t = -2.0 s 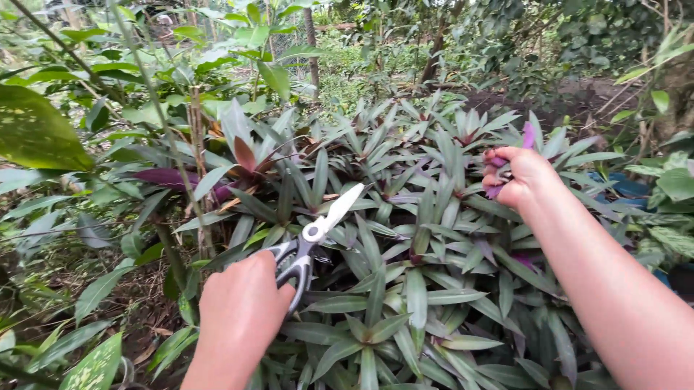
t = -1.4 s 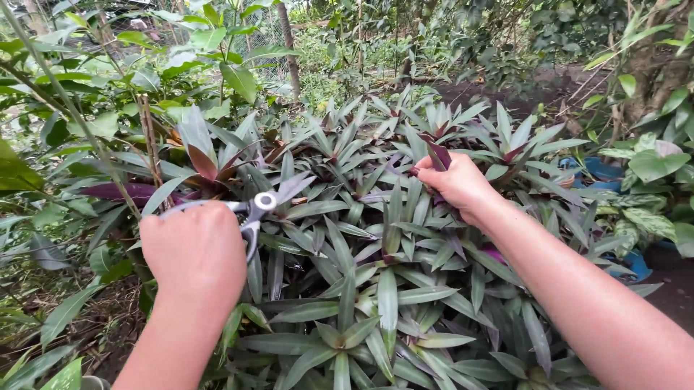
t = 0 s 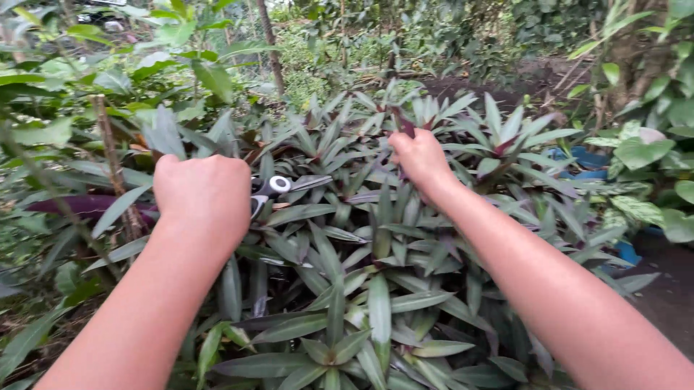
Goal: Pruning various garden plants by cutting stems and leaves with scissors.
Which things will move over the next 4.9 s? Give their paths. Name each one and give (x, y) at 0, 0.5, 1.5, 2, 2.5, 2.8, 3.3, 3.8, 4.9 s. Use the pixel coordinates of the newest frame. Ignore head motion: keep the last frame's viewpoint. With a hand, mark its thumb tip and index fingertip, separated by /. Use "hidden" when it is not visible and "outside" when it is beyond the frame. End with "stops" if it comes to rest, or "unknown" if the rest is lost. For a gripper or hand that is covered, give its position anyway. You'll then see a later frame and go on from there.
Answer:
black and white scissors: (276, 186) (374, 188) (444, 357) (462, 348) outside outside outside outside outside
bunch of purple and green leaf cuttings: (402, 132) (595, 167) outside (657, 366) outside outside outside outside outside
left hand: (224, 197)/(235, 214) (316, 217)/(316, 223) outside outside outside outside outside outside outside
right hand: (391, 140)/(393, 150) (565, 166)/(558, 156) (693, 325)/outside (640, 336)/(606, 350) outside outside outside outside outside

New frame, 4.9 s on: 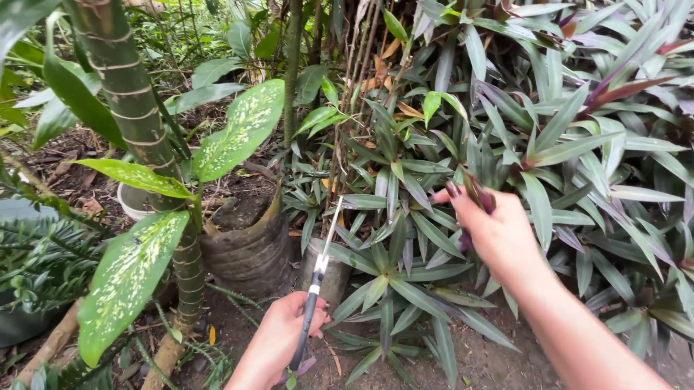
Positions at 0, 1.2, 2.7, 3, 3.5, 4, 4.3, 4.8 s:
black and white scissors: (319, 269) (335, 234) (294, 286) (292, 284) (316, 330) (315, 383) (347, 388) (426, 388)
bunch of purple and green leaf cuttings: (475, 208) (423, 156) (379, 279) (393, 310) (470, 336) outside outside outside
left hand: (320, 314)/(328, 308) (319, 275)/(300, 263) (280, 327)/(267, 344) (286, 330)/(276, 345) (297, 375)/(304, 374) outside outside outside
right hand: (454, 193)/(435, 202) (425, 165)/(430, 172) (364, 267)/(356, 265) (375, 290)/(394, 316) (462, 314)/(452, 306) outside outside (571, 377)/(551, 372)

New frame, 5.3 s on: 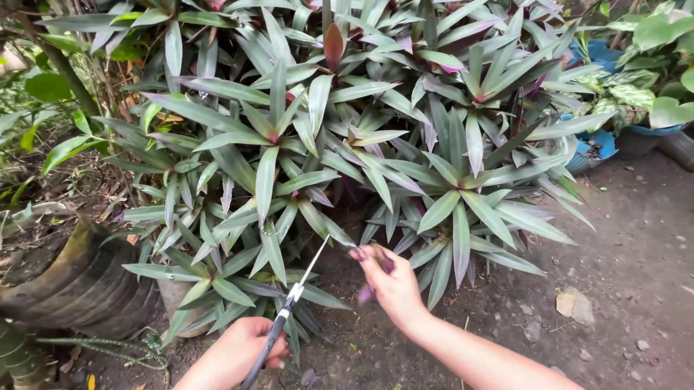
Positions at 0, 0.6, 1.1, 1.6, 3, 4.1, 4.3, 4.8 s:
black and white scissors: (294, 295) (277, 290) (286, 259) (261, 314) (226, 220) (121, 277) (93, 267) (93, 251)
bunch of purple and green leaf cuttings: (375, 273) (356, 238) (342, 214) (342, 210) (321, 153) (377, 183) (313, 146) (189, 98)
left hand: (286, 342)/(290, 349) (263, 336)/(273, 342) (291, 291)/(292, 302) (241, 373)/(227, 388) (165, 240)/(168, 241) (102, 339)/(109, 346) (85, 329)/(93, 331) (92, 301)/(96, 308)
right hand: (362, 257)/(357, 263) (317, 212)/(325, 193) (328, 214)/(342, 212) (331, 197)/(329, 185) (306, 151)/(298, 141) (369, 159)/(363, 177) (273, 147)/(293, 134) (192, 106)/(202, 104)

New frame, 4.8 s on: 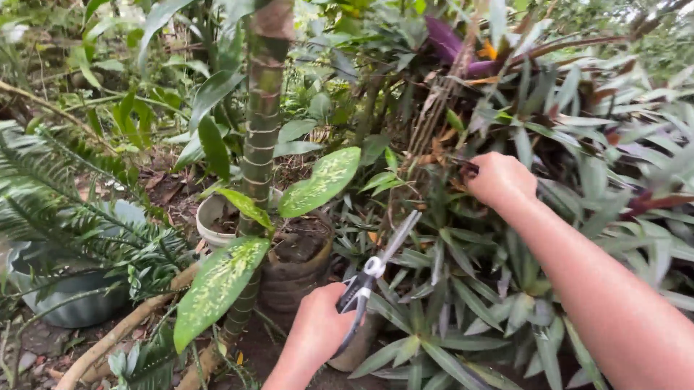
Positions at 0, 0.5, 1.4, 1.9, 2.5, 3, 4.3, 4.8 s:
black and white scissors: (372, 270) (369, 273) (347, 280) (344, 286) (355, 317) (362, 321) hidden (437, 310)
bunch of purple and green leaf cuttings: (468, 172) (500, 179) (454, 148) (521, 129) (530, 218) (444, 255) outside outside
left hand: (355, 312)/(357, 321) (355, 317)/(351, 322) (333, 324)/(339, 324) (335, 333)/(337, 330) (358, 368)/(356, 367) (353, 372)/(352, 379) unknown
right hand: (472, 181)/(471, 180) (481, 182)/(486, 183) (456, 160)/(461, 156) (512, 130)/(521, 128) (509, 193)/(512, 198) (467, 259)/(467, 263) outside (677, 338)/(664, 342)

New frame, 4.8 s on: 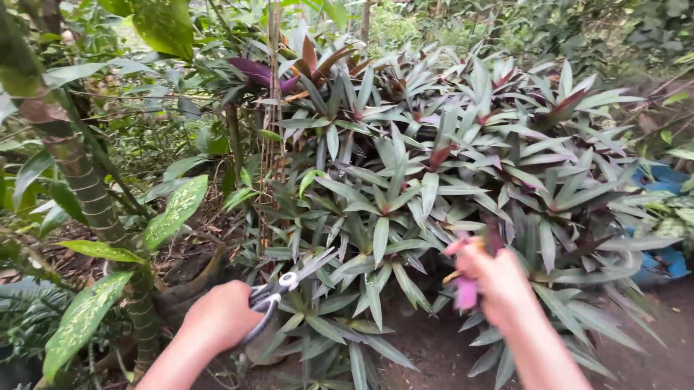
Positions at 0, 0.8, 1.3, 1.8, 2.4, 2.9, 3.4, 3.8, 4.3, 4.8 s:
black and white scissors: (286, 283) (288, 254) (292, 244) (315, 244) (271, 227) (276, 206) (290, 192) (288, 201) (260, 233) (302, 249)
bunch of purple and green leaf cuttings: (475, 271) (372, 229) (395, 230) (390, 232) (357, 182) (360, 177) (352, 182) (342, 175) (468, 174) (579, 213)
left hand: (260, 311)/(250, 321) (244, 270)/(250, 266) (250, 260)/(256, 254) (278, 256)/(286, 256) (237, 255)/(243, 258) (239, 221)/(243, 217) (263, 206)/(261, 202) (261, 218)/(267, 222) (240, 267)/(233, 273) (286, 283)/(270, 296)
right hand: (458, 250)/(451, 255) (364, 239)/(369, 236) (380, 234)/(385, 234) (376, 232)/(380, 232) (351, 184)/(353, 181) (347, 176)/(352, 175) (337, 180)/(342, 180) (325, 173)/(331, 173) (445, 157)/(447, 158) (565, 196)/(550, 188)

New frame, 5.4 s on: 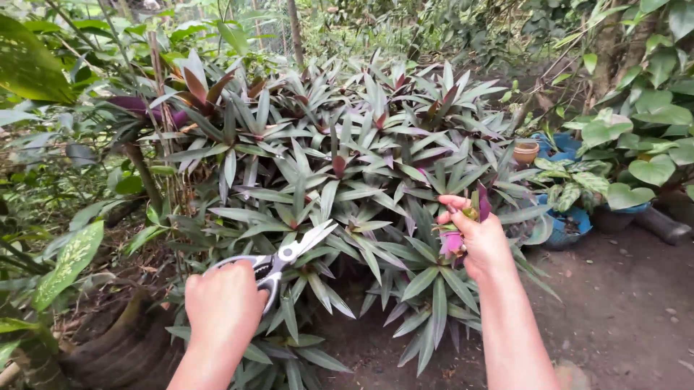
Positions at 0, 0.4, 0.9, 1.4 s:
black and white scissors: (285, 255) (306, 225) (319, 216) (323, 213)
bunch of purple and green leaf cuttings: (462, 226) (385, 226) (360, 228) (366, 229)
left hand: (255, 293)/(247, 291) (280, 232)/(280, 235) (297, 219)/(293, 216) (294, 222)/(290, 219)
right hand: (455, 210)/(445, 202) (378, 212)/(372, 207) (350, 220)/(351, 224) (354, 220)/(356, 218)

